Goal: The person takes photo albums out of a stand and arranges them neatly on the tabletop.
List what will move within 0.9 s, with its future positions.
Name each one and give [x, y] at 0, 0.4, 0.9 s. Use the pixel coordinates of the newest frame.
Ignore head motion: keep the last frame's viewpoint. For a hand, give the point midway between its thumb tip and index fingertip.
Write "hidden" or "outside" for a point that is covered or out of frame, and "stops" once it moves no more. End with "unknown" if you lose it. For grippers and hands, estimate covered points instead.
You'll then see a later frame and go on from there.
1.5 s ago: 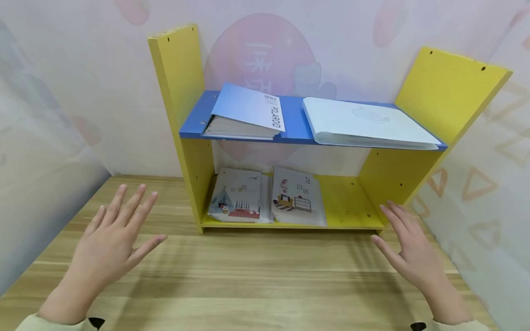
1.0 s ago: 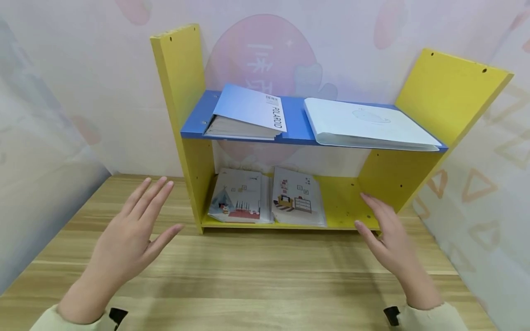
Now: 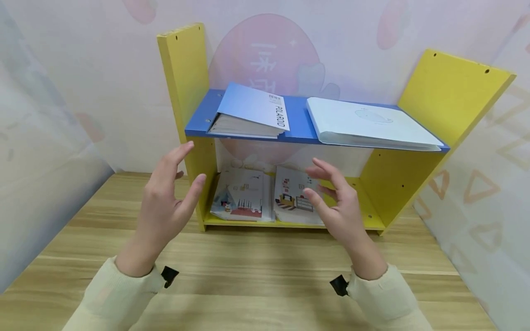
left hand: [192, 161] [192, 141] [199, 122]
right hand: [302, 176] [284, 164] [276, 147]

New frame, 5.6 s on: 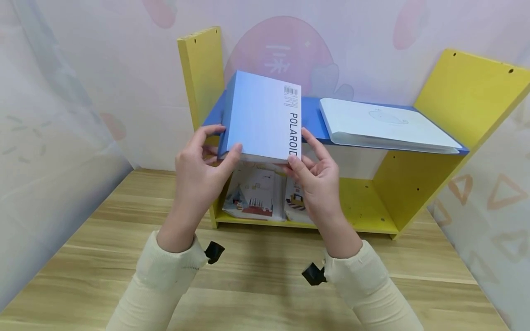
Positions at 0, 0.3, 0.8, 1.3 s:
blue Polaroid photo album: [263, 118] [260, 121] [255, 128] [243, 135]
left hand: [226, 138] [223, 144] [215, 154] [202, 163]
right hand: [289, 144] [287, 149] [284, 159] [277, 169]

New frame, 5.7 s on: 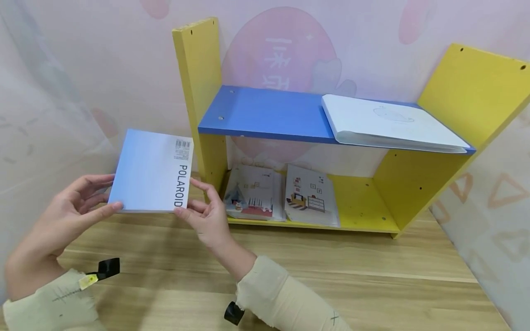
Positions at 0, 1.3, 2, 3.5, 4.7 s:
blue Polaroid photo album: [153, 171] [162, 193] [165, 202] [163, 213] [165, 218]
left hand: [113, 194] [126, 209] [131, 211] [130, 219] [134, 222]
right hand: [176, 194] [177, 210] [179, 218] [175, 227] [178, 230]

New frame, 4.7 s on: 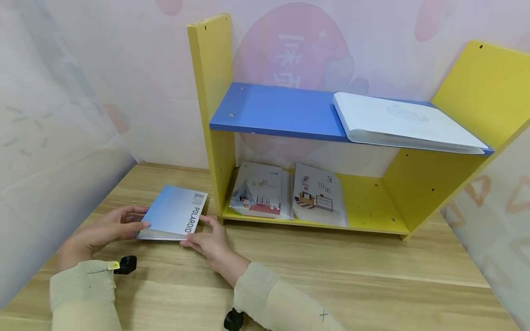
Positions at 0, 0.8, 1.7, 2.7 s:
left hand: [144, 217] [145, 218] [141, 214] [172, 188]
right hand: [186, 226] [184, 234] [189, 231] [243, 195]

